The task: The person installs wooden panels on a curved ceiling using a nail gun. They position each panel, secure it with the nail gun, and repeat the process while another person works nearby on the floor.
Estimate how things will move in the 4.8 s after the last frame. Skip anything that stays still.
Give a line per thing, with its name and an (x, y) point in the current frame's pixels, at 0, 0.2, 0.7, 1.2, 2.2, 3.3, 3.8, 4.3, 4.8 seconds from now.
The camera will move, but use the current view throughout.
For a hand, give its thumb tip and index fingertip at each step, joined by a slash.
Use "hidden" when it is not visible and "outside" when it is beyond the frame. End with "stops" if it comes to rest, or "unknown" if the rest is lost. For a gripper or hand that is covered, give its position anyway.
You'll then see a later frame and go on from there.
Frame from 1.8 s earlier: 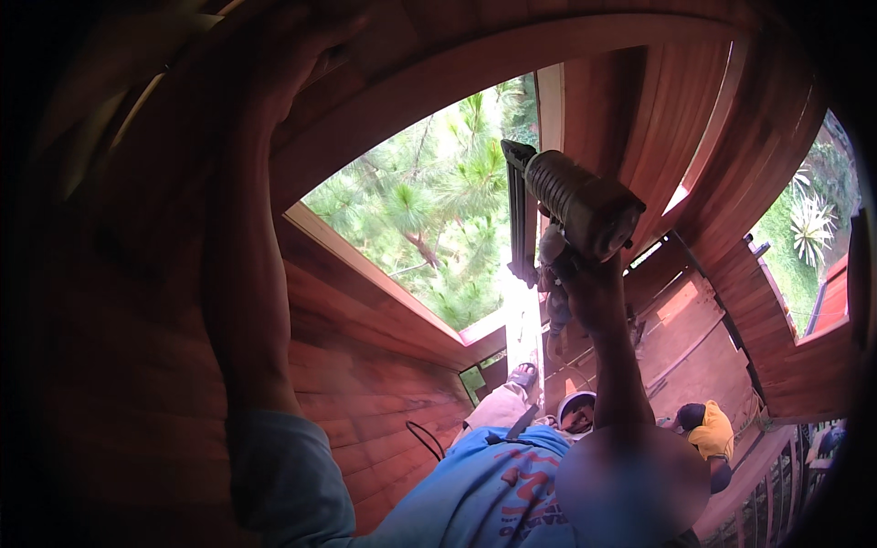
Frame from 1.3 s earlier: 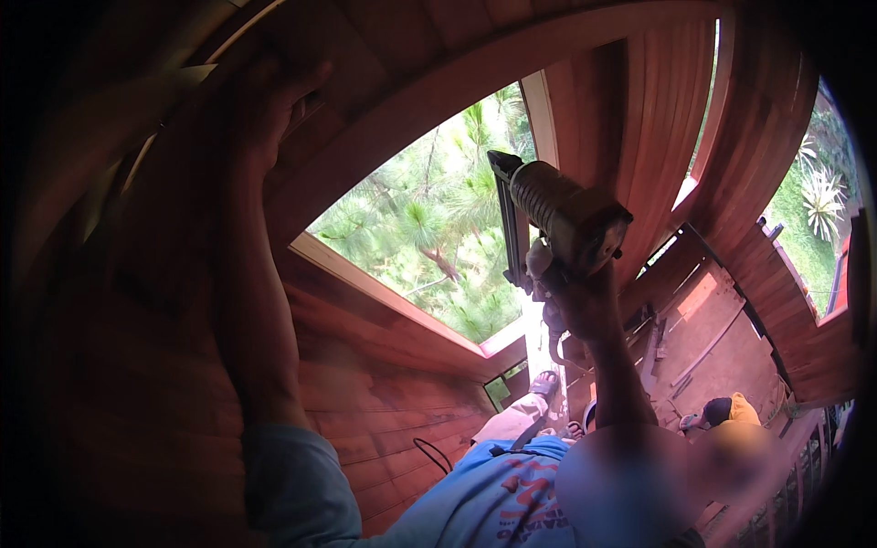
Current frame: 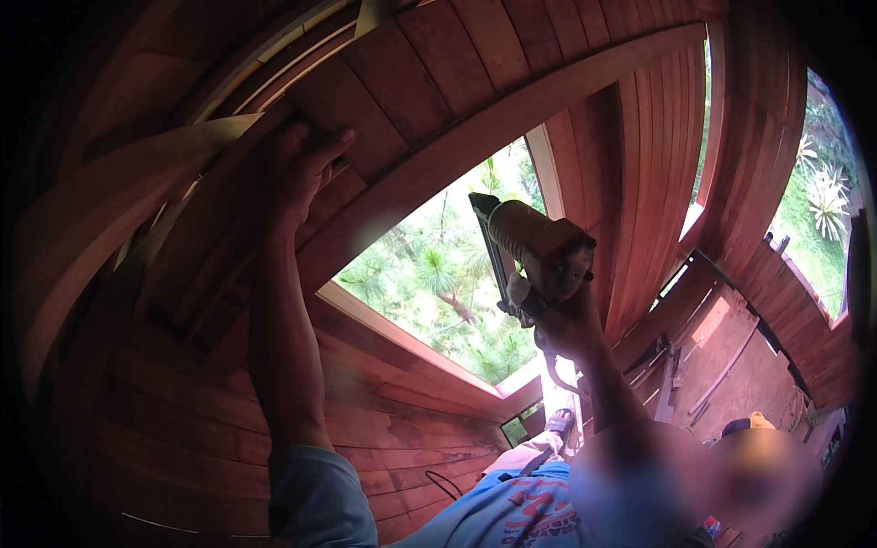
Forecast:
pneumatic nail gun: (529, 252) (521, 236) (474, 182) (466, 175) (463, 177) (439, 191) (452, 146) (413, 95) (396, 88)
left hand: (353, 129)/(337, 134) (349, 135)/(336, 138) (355, 135)/(349, 131) stops
right hand: (515, 289)/(524, 257) (504, 274)/(515, 233) (452, 226)/(458, 206) (444, 217)/(453, 195) (438, 226)/(450, 179) (416, 244)/(430, 211) (421, 194)/(433, 173) (386, 137)/(416, 143) (376, 132)/(403, 142)

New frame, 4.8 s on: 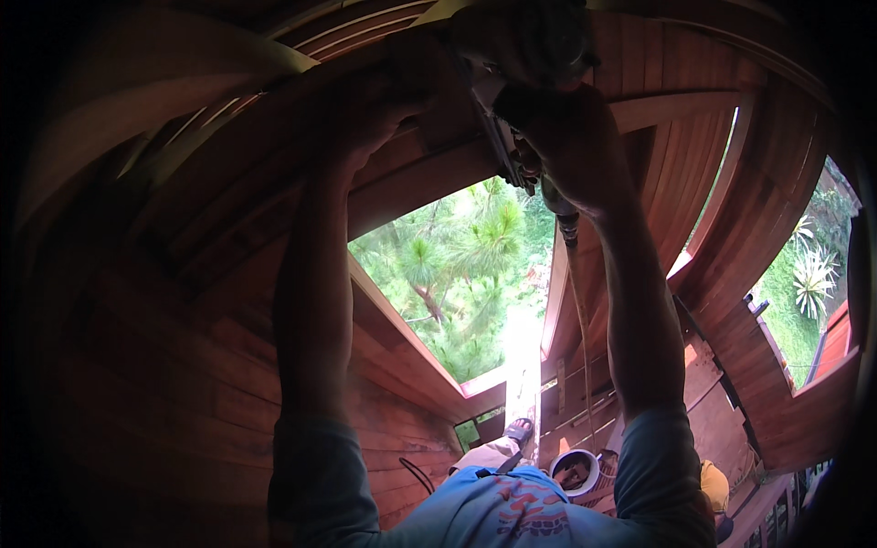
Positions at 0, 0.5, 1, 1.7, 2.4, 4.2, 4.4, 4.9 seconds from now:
pneumatic nail gun: (518, 68) (512, 70) (485, 68) (594, 215) (619, 437) (524, 512) (496, 513) (483, 514)
left hand: (430, 96)/(423, 94) (428, 100)/(423, 93) (429, 98)/(428, 87) (434, 95)/(416, 100) (361, 74)/(363, 76) (560, 457)/(562, 454) (537, 512)/(541, 515) (512, 523)/(515, 527)
right hand: (493, 99)/(501, 117) (483, 101)/(490, 105) (452, 123)/(460, 112) (561, 240)/(572, 193) (609, 435)/(605, 443) (522, 508)/(522, 507) (496, 512)/(498, 505) (478, 526)/(481, 520)

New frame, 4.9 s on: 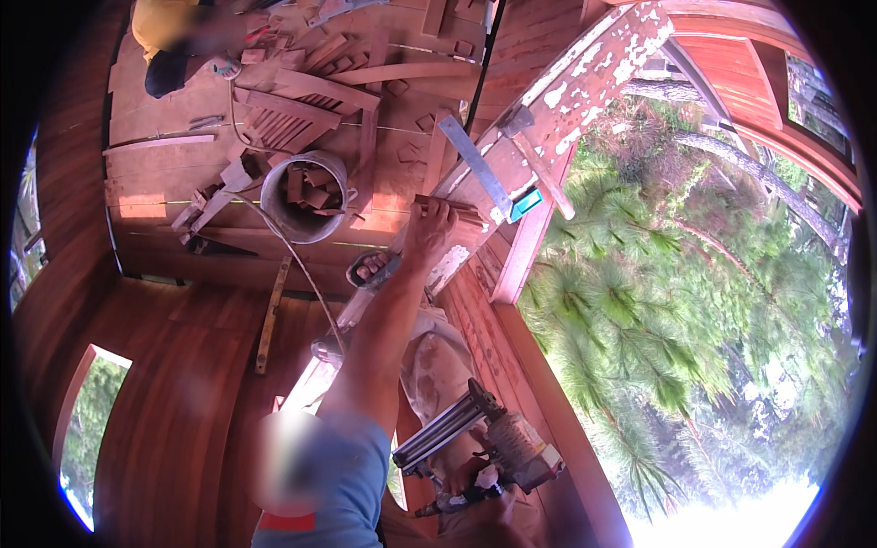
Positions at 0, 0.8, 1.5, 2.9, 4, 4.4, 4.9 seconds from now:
pneumatic nail gun: (491, 441) (483, 424) (281, 485) (233, 545) (255, 544) (252, 530) (249, 527)
short reddish wooden panel: (452, 222) (442, 222) outside hidden hidden hidden hidden
left hand: (446, 226)/(448, 210) (445, 249)/(439, 241) outside unknown
right hand: (515, 412)/(501, 408) (496, 440)/(482, 430) (292, 489)/(309, 493) outside/(238, 538) outside/(267, 540) (267, 536)/(267, 526) (264, 532)/(269, 524)

